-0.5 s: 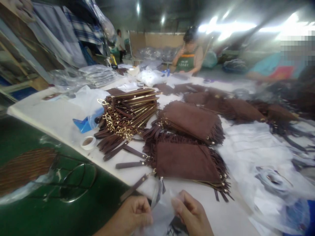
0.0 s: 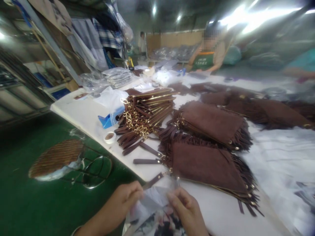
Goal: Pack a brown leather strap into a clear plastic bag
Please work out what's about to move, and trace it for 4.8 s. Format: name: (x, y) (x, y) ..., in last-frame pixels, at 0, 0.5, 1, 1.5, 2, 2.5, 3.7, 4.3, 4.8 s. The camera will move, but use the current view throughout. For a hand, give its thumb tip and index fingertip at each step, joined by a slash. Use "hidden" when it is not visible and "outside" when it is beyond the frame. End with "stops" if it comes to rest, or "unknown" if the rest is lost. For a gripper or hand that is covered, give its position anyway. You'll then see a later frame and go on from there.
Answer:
small clear plastic bag: (154, 202) (146, 206) (144, 207) (143, 208) (149, 203) (145, 200) (138, 202) (133, 205) (133, 202)
left hand: (143, 192)/(140, 203) (138, 211)/(133, 217) (136, 209)/(131, 218) (135, 215)/(131, 217) (150, 203)/(144, 205) (146, 195)/(143, 205) (135, 195)/(137, 196) (134, 190)/(136, 195) (135, 188)/(138, 193)
right hand: (170, 194)/(173, 205) (162, 193)/(167, 206) (159, 192)/(157, 194) (157, 194)/(162, 205) (154, 195)/(159, 205) (150, 198)/(151, 201) (142, 201)/(145, 206) (140, 209)/(142, 208) (139, 208)/(138, 201)

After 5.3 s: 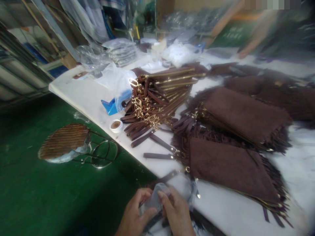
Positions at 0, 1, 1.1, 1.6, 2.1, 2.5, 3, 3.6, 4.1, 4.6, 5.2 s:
small clear plastic bag: (156, 199) (155, 196) (154, 196) (149, 199) (155, 199) (153, 202) (152, 200) (153, 203) (154, 207) (154, 206) (147, 205)
left hand: (155, 208)/(152, 198) (153, 197)/(154, 205) (153, 197)/(152, 205) (149, 193)/(149, 198) (152, 197)/(153, 204) (151, 198)/(152, 204) (150, 198)/(150, 205) (148, 199)/(150, 205) (148, 199)/(149, 205) (150, 201)/(150, 208) (142, 198)/(143, 206)
right hand: (161, 191)/(163, 201) (159, 203)/(155, 203) (159, 203)/(155, 205) (163, 206)/(162, 212) (160, 204)/(155, 205) (162, 204)/(158, 208) (162, 200)/(160, 204) (161, 214)/(159, 200) (166, 212)/(166, 218) (163, 204)/(162, 215) (156, 209)/(155, 201)

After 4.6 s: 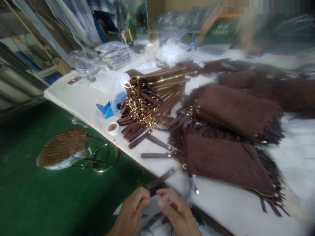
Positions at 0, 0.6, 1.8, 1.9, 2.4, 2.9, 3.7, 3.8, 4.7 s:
small clear plastic bag: (153, 205) (146, 205) (134, 200) (135, 200) (139, 199) (146, 197) (150, 193) (148, 191) (154, 195)
brown leather wrist strap: (161, 179) (161, 179) (156, 178) (156, 178) (159, 181) (163, 182) (164, 181) (162, 181) (169, 184)
left hand: (148, 200)/(149, 207) (141, 198)/(142, 205) (131, 194)/(131, 202) (133, 194)/(133, 202) (136, 193)/(136, 201) (144, 189)/(143, 197) (150, 192)/(149, 194) (149, 189)/(147, 192) (160, 179)/(163, 181)
right hand: (160, 203)/(161, 213) (154, 208)/(153, 200) (151, 181)/(151, 183) (151, 181)/(152, 185) (152, 183)/(152, 188) (158, 182)/(156, 191) (166, 189)/(164, 193) (183, 182)/(176, 175) (184, 172)/(185, 173)

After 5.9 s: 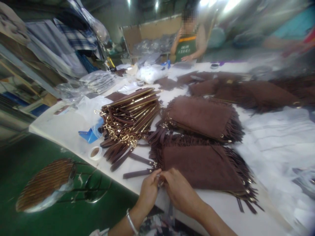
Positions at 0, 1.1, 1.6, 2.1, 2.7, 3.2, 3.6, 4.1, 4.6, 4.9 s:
small clear plastic bag: (159, 184) (157, 196) (153, 205) (162, 195) (157, 198) (158, 197) (151, 196) (153, 194) (151, 200) (151, 202)
brown leather wrist strap: (159, 186) (157, 196) (154, 203) (162, 192) (157, 199) (158, 196) (152, 192) (153, 193) (151, 199) (151, 200)
left hand: (160, 175)/(162, 170) (161, 173)/(163, 172) (163, 182)/(166, 172) (161, 177)/(155, 164) (159, 198)/(157, 199) (162, 189)/(161, 194) (158, 188)/(156, 191) (158, 185)/(155, 193) (158, 186)/(158, 193) (159, 184)/(161, 194)
right hand: (169, 186)/(162, 183) (165, 181)/(160, 179) (169, 187)/(157, 175) (168, 187)/(157, 176) (168, 185)/(158, 178) (170, 186)/(158, 176) (170, 184)/(160, 175) (172, 189)/(160, 175) (169, 187)/(165, 188) (167, 188)/(163, 188)

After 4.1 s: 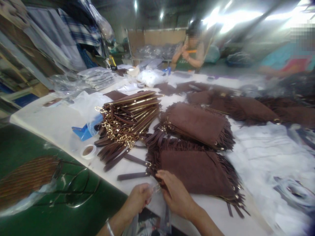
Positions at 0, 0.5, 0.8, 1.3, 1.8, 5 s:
small clear plastic bag: (149, 197) (147, 203) (148, 205) (147, 205) (154, 188) (147, 213)
brown leather wrist strap: (149, 195) (147, 202) (148, 203) (147, 204) (154, 190) (144, 216)
left hand: (155, 187)/(151, 195) (155, 188)/(155, 196) (157, 187)/(158, 197) (155, 188)/(157, 193) unknown
right hand: (168, 192)/(158, 177) (166, 190)/(162, 191) (164, 191)/(160, 191) (167, 187)/(161, 183) (167, 185)/(160, 175) unknown

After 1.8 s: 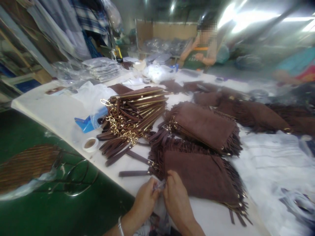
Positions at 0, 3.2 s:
small clear plastic bag: (157, 189) (149, 214)
brown leather wrist strap: (157, 190) (147, 217)

